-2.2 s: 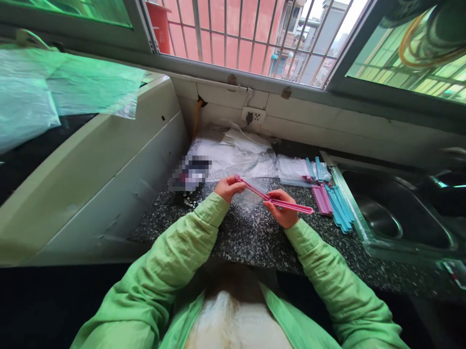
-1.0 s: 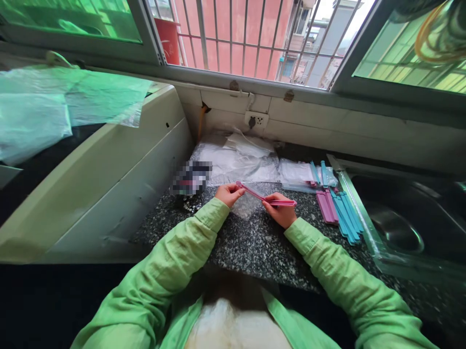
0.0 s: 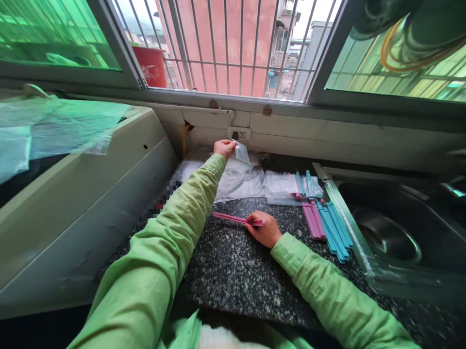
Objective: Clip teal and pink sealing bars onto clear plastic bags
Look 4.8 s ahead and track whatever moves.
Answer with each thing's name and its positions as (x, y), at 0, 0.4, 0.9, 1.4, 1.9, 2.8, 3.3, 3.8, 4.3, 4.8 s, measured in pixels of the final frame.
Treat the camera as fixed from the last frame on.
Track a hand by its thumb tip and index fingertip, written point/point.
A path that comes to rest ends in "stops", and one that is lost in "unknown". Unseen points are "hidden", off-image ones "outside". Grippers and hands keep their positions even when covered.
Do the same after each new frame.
left hand: (240, 140)/(238, 143) (234, 147)/(234, 147) (233, 155)/(232, 154) (239, 152)/(238, 154) (228, 190)/(225, 195) (220, 206)/(216, 215) (221, 205)/(217, 212) (218, 203)/(216, 210) (218, 205)/(218, 211) (220, 207)/(222, 213)

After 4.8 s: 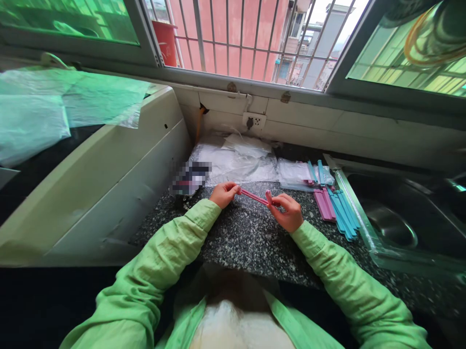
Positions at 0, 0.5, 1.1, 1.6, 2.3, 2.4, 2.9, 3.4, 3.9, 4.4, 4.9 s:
left hand: (240, 186)/(240, 193) (241, 187)/(241, 194) (243, 187)/(241, 193) (243, 188)/(242, 194) (244, 189)/(243, 194) (244, 189)/(243, 195) (245, 190)/(244, 196) (245, 191)/(244, 196) (250, 191)/(246, 198) stops
right hand: (269, 204)/(268, 204) (268, 204)/(268, 204) (267, 205)/(266, 203) (266, 206)/(265, 204) (265, 207)/(264, 205) (265, 207)/(264, 206) (264, 208)/(263, 207) (264, 208)/(264, 208) (266, 206)/(265, 208) (264, 207)/(264, 208) (262, 210)/(262, 208)

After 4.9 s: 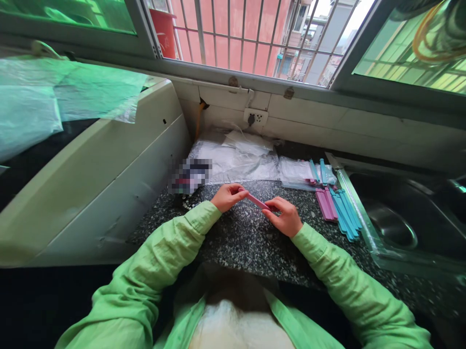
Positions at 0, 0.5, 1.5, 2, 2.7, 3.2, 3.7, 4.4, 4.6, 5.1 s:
pink sealing clip: (256, 202) (256, 203) (255, 202) (255, 202) (255, 200) (259, 201) (269, 198) (300, 206) (307, 206) (317, 209)
left hand: (251, 193)/(245, 196) (252, 196)/(246, 196) (252, 197)/(245, 198) (252, 196)/(245, 198) (250, 191)/(244, 196) (251, 190)/(246, 193) (264, 188)/(260, 189) (294, 195)/(288, 193) (303, 196)/(295, 193) (316, 200)/(306, 196)
right hand: (263, 209)/(263, 207) (262, 210)/(263, 212) (263, 209)/(263, 212) (263, 209)/(263, 211) (262, 210)/(263, 208) (266, 208)/(268, 211) (276, 207)/(278, 210) (304, 214)/(306, 217) (311, 215)/(313, 218) (319, 217)/(321, 219)

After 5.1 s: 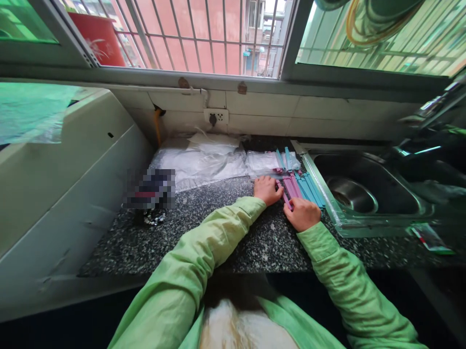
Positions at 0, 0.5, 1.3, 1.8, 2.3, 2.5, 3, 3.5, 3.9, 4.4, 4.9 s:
teal sealing clip: (280, 160) (280, 160) (280, 160) (279, 158) (276, 155) (271, 153) (248, 170) (219, 185) (213, 189) (214, 194) (215, 194)
clear plastic bag: (263, 161) (263, 161) (263, 161) (256, 158) (253, 158) (256, 159) (242, 179) (212, 200) (206, 206) (206, 212) (206, 213)
left hand: (283, 187)/(274, 185) (287, 189)/(279, 185) (279, 162)/(278, 161) (274, 165)/(272, 163) (275, 160)/(270, 157) (273, 159)/(265, 154) (245, 165)/(241, 165) (216, 180)/(210, 185) (211, 186)/(204, 192) (214, 192)/(210, 195) (216, 193)/(210, 196)
right hand: (287, 203)/(290, 205) (288, 203)/(293, 204) (286, 165)/(289, 167) (277, 163)/(282, 162) unknown

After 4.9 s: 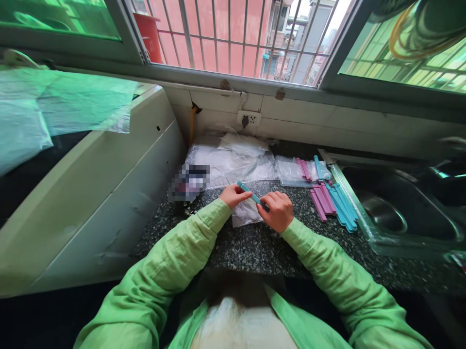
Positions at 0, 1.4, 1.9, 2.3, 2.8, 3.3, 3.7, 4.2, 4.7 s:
left hand: (257, 194)/(247, 196) (245, 179)/(242, 193) (247, 181)/(243, 195) (246, 181)/(243, 195) (247, 180)/(242, 194) (246, 179)/(241, 192) (246, 179)/(241, 192) (254, 197)/(251, 192) (253, 199)/(246, 197)

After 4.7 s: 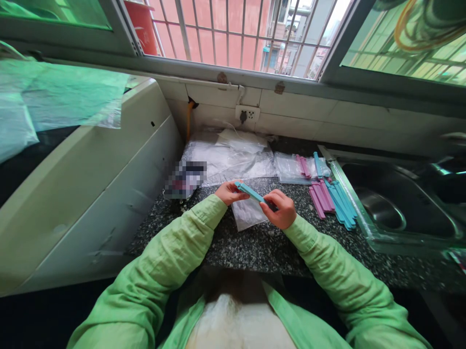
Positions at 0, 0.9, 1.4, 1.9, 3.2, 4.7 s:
teal sealing clip: (252, 193) (253, 190) (255, 189) (256, 189) (262, 189) (263, 187)
clear plastic bag: (248, 210) (247, 208) (246, 207) (245, 204) (241, 198) (238, 196)
left hand: (250, 197)/(243, 195) (248, 192)/(245, 187) (247, 188)/(241, 185) (243, 185)/(238, 182) (231, 176)/(227, 175) (226, 173)/(221, 175)
right hand: (262, 203)/(263, 203) (264, 200)/(265, 199) (267, 199)/(267, 198) (270, 197)/(270, 195) (277, 194)/(275, 192) (283, 193)/(281, 190)

